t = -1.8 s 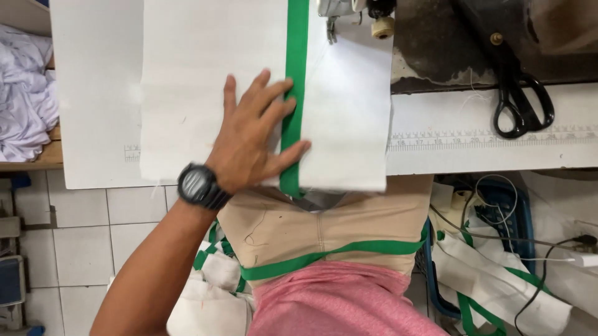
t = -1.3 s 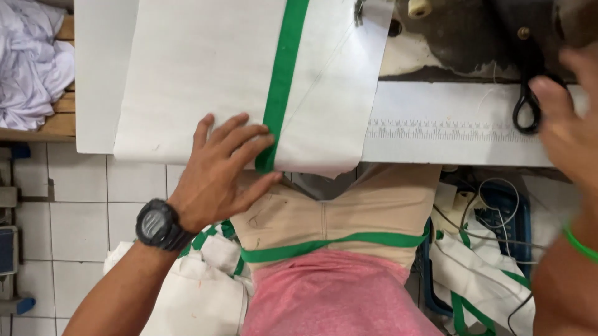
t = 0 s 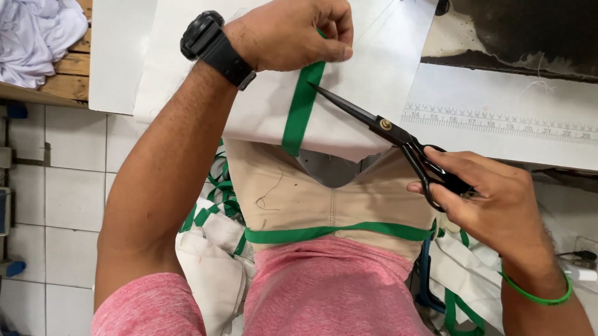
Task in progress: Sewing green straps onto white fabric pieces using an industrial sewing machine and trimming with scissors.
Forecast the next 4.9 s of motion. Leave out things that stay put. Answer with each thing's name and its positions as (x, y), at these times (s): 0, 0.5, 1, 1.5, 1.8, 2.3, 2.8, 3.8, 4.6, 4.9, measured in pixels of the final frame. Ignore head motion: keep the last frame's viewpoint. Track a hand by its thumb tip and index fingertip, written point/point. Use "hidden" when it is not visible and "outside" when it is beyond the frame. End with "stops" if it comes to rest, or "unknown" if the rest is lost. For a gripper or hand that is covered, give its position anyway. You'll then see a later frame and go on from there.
black tailor scissors: (402, 138) (534, 77) (508, 51) (385, 119) (372, 100) (371, 116) (337, 109) (312, 99) (336, 93) (330, 92)
white fabric panel: (276, 84) (266, 68) (247, 72) (245, 69) (257, 64) (260, 73) (257, 74) (259, 71) (268, 65) (271, 65)
long green strap: (304, 98) (281, 68) (271, 71) (277, 66) (290, 66) (290, 74) (283, 81) (282, 83) (290, 74) (293, 74)
left hand: (349, 52)/(341, 51) (302, 75)/(306, 18) (254, 114)/(249, 104) (243, 110)/(252, 114) (257, 125)/(275, 108) (258, 119)/(267, 117) (257, 126)/(276, 113) (267, 123)/(282, 110) (273, 111)/(292, 95) (275, 117)/(289, 104)
right hand: (435, 178)/(428, 152) (520, 129)/(545, 106) (495, 56)/(517, 34) (385, 124)/(384, 131) (342, 112)/(361, 101) (338, 128)/(361, 103) (307, 120)/(328, 94) (292, 112)/(315, 91) (315, 106)/(337, 82) (309, 106)/(331, 85)

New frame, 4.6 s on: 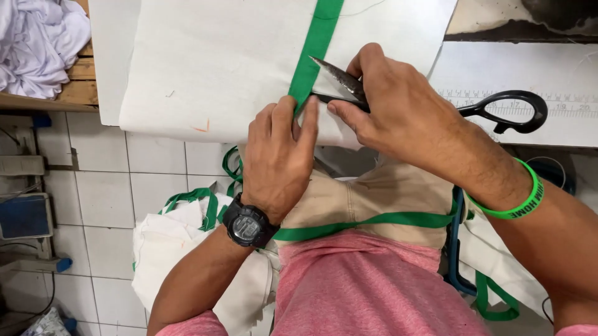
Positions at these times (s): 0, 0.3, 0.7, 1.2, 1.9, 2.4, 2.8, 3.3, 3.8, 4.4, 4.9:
black tailor scissors: (359, 91) (351, 91) (336, 82) (351, 73) (374, 45) (372, 45) (358, 35) (375, 21) (362, 15) outside (363, 19)
white fabric panel: (280, 67) (283, 66) (282, 66) (283, 64) (285, 61) (287, 47) (285, 44) (286, 43) (288, 40) (283, 40) (280, 41)
long green strap: (306, 75) (308, 73) (308, 74) (309, 68) (312, 62) (319, 38) (321, 29) (323, 25) (327, 13) (326, 16) (319, 23)
left hand: (290, 117)/(310, 98) (292, 121)/(306, 107) (300, 120)/(306, 109) (300, 122)/(308, 110) (292, 112)/(299, 92) (301, 85)/(316, 58) (302, 82)/(316, 64) (301, 82)/(316, 66) (313, 70)/(326, 51) (309, 73)/(323, 54) (303, 93)/(314, 77)
right hand: (335, 105)/(358, 77) (328, 107)/(352, 81) (318, 101)/(341, 80) (329, 88)/(354, 60) (345, 61)/(373, 30) (345, 62)/(373, 31) (335, 53)/(365, 23) (350, 40)/(381, 7) (342, 38)/(373, 6) (356, 16)/outside (343, 43)/(374, 12)

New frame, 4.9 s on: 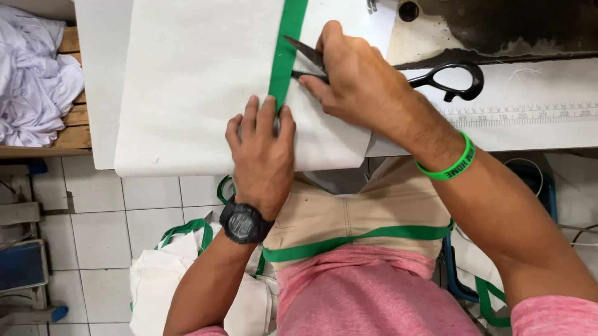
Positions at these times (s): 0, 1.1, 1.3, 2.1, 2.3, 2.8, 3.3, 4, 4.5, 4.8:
black tailor scissors: (320, 61) (314, 61) (306, 58) (329, 58) (322, 60) (327, 43) (318, 42) (366, 80) (352, 129) (362, 115)
white fabric panel: (250, 84) (247, 84) (247, 85) (248, 81) (249, 80) (252, 78) (250, 79) (269, 98) (261, 101) (252, 112)
long green strap: (282, 67) (278, 62) (278, 63) (280, 61) (280, 62) (281, 58) (279, 59) (297, 71) (289, 86) (282, 93)
left hand: (275, 126)/(284, 111) (281, 102)/(286, 86) (280, 100)/(287, 85) (276, 103)/(294, 76) (274, 103)/(293, 78) (277, 102)/(293, 78) (277, 101)/(293, 78) (296, 117)/(297, 96) (288, 140)/(301, 107) (269, 129)/(276, 117)
right hand: (305, 80)/(328, 54) (298, 77)/(320, 53) (291, 77)/(314, 53) (311, 76)/(330, 44) (303, 77)/(322, 46) (303, 57)/(327, 33) (295, 58)/(316, 35) (334, 96)/(378, 74) (321, 151)/(366, 126) (329, 128)/(358, 94)

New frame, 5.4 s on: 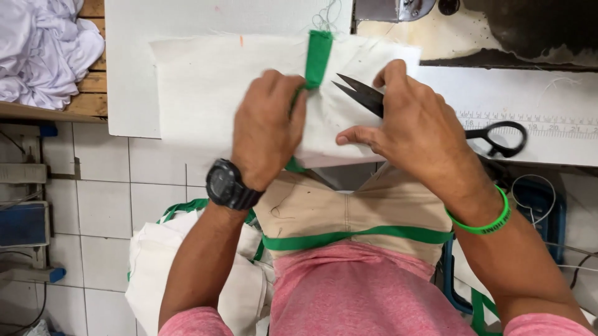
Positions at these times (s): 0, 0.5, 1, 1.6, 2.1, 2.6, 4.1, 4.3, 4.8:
black tailor scissors: (376, 103) (391, 93) (411, 98) (403, 85) (391, 88) (386, 88) (390, 82) (387, 81) (382, 84)
white fabric panel: (276, 89) (284, 92) (291, 97) (291, 94) (297, 90) (302, 91) (293, 86) stops
long green strap: (316, 69) (319, 77) (330, 85) (332, 78) (334, 75) (335, 77) (332, 71) stops
left hand: (302, 93)/(301, 86) (316, 120)/(330, 98) (317, 128)/(335, 107) (323, 135)/(331, 130) (309, 119)/(330, 99) (326, 111)/(336, 121) (324, 122)/(347, 96) (320, 119)/(348, 100) (324, 116)/(332, 102)
right hand: (335, 142)/(385, 90) (376, 99)/(390, 95) (377, 113)/(407, 86) (375, 104)/(404, 79) (365, 108)/(391, 84) (360, 108)/(388, 81) (363, 100)/(390, 77) (362, 102)/(391, 78) (359, 108)/(383, 79)

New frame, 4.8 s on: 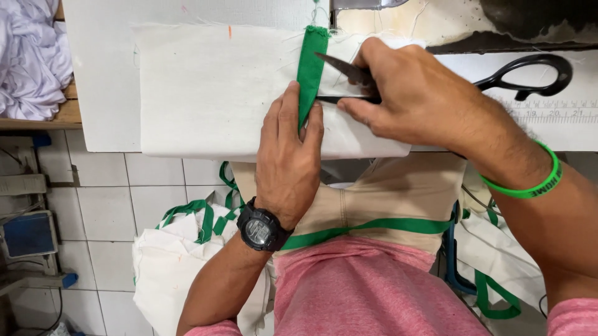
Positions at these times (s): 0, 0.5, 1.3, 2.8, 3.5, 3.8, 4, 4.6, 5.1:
black tailor scissors: (367, 80) (350, 72) (359, 62) (360, 47) (355, 67) (355, 60) (352, 59) (367, 53) (356, 42)
white fabric panel: (271, 89) (268, 90) (276, 91) (272, 92) (273, 98) (274, 99) (275, 99) (276, 100) (279, 96)
long green strap: (309, 73) (306, 82) (311, 67) (312, 71) (314, 72) (314, 76) (314, 75) (315, 68) (314, 58)
left hand: (307, 120)/(314, 104) (309, 119)/(312, 101) (296, 144)/(316, 105) (302, 141)/(317, 109) (310, 129)/(318, 94) (314, 131)/(323, 87) (310, 130)/(324, 88) (305, 137)/(324, 90) (301, 129)/(320, 83)
right hand: (344, 108)/(368, 75) (332, 95)/(361, 69) (332, 86)/(365, 57) (334, 71)/(366, 44) (337, 94)/(369, 69) (334, 85)/(367, 60) (333, 86)/(369, 60) (342, 79)/(374, 54) (336, 71)/(368, 36)

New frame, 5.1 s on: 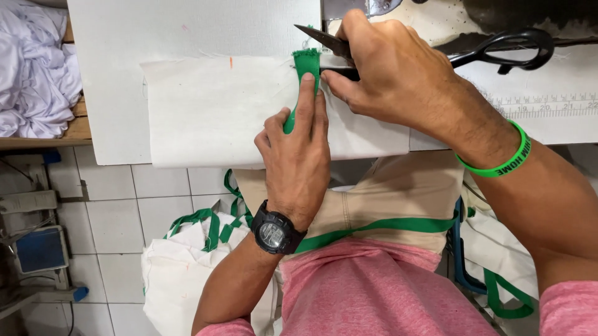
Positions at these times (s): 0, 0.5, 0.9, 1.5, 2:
black tailor scissors: (346, 50) (349, 45) (356, 46) (355, 48) (415, 93)
white fabric panel: (276, 105) (275, 106) (276, 106) (293, 105) (293, 106)
long green strap: (307, 67) (309, 65) (309, 67) (309, 60) (319, 50)
left hand: (298, 135)/(315, 90) (295, 135)/(314, 93) (300, 134)/(314, 94) (283, 77)/(300, 50) (311, 53)/(303, 62)
right hand: (329, 78)/(357, 44) (330, 72)/(363, 40) (332, 74)/(365, 49) (340, 77)/(369, 46) (359, 127)/(426, 89)

